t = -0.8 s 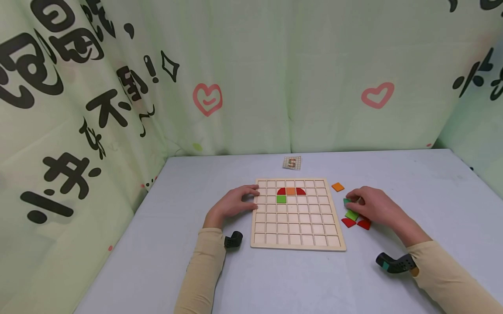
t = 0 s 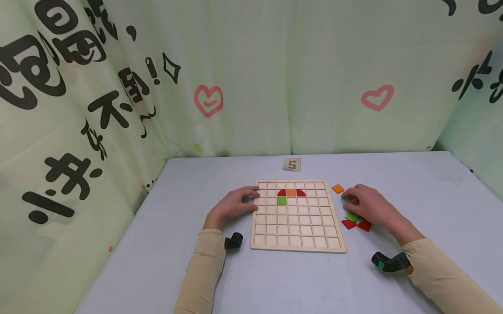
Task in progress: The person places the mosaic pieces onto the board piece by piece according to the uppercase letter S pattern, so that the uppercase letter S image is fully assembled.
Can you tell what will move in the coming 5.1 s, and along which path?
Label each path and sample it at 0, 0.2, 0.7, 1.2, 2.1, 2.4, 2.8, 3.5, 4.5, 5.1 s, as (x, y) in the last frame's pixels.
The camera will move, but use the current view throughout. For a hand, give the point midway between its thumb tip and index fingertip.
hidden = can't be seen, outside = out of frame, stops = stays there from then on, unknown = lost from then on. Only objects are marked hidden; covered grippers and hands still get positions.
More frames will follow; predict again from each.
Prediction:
dark green quarter-circle piece: (346, 201) (345, 199) (345, 203) (344, 202) (293, 207) (282, 207) stops
right hand: (347, 203) (346, 201) (349, 205) (347, 203) (297, 207) (289, 208) (288, 208) (288, 208) (301, 200) (353, 201)

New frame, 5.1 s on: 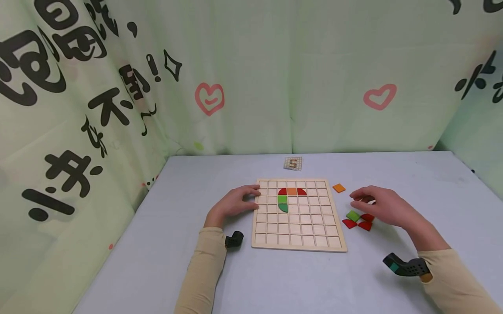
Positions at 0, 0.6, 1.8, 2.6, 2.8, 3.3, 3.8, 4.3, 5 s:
light green square piece: (353, 215) (353, 215) (352, 216) (348, 210) (344, 208) (331, 208) (302, 207) (294, 206) (304, 205)
right hand: (354, 201) (357, 212) (354, 216) (348, 210) (346, 210) (332, 209) (306, 207) (298, 206) (306, 205)

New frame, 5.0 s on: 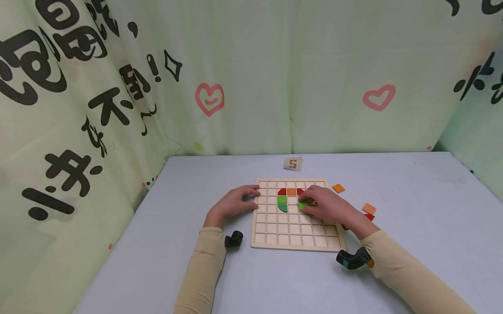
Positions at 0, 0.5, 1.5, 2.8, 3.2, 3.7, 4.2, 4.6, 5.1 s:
light green square piece: (303, 205) (311, 206) (332, 206) (342, 208) stops
orange square piece: (338, 188) (338, 188) (338, 188) (339, 190) (339, 192) (337, 190) (318, 194) (302, 204) (292, 208)
right hand: (306, 205) (313, 206) (333, 207) (341, 190) (341, 193) (339, 191) (320, 195) (305, 203) (297, 207)

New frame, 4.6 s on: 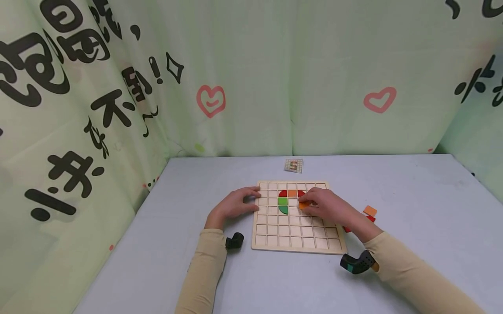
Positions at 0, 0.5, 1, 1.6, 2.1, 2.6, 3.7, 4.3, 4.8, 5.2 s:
orange square piece: (303, 206) (293, 210) stops
red quarter-circle piece: (347, 229) (347, 229) (347, 229) (347, 229) (347, 229) (347, 229) (347, 222) (348, 221) (347, 218) (332, 212)
right hand: (306, 205) (298, 208) (298, 209) (298, 209) (308, 200) (351, 213) (348, 224) (348, 222) (347, 220) (334, 214)

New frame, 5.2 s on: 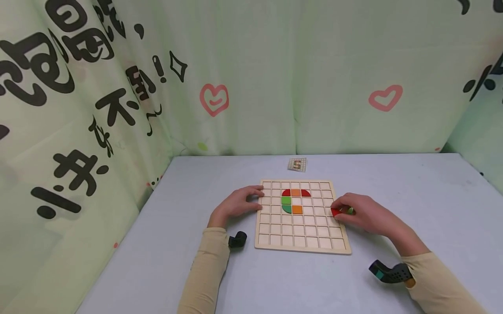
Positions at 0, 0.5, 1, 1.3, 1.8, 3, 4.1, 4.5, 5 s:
red quarter-circle piece: (336, 212) (315, 205) (309, 208) stops
right hand: (338, 213) (317, 207) (311, 208) (311, 209) (311, 209) (311, 209) (370, 218) (378, 222) (385, 215)

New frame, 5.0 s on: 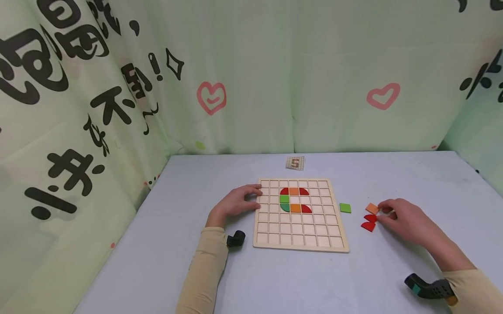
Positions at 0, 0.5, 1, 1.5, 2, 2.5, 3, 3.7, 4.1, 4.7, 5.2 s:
light green square piece: (345, 208) (345, 208) (345, 208) (345, 208) (345, 208) (345, 207) (345, 206) (319, 213) (309, 218) stops
right hand: (383, 213) (382, 211) (381, 211) (381, 210) (363, 208) (348, 209) (347, 207) (323, 214) (312, 219) stops

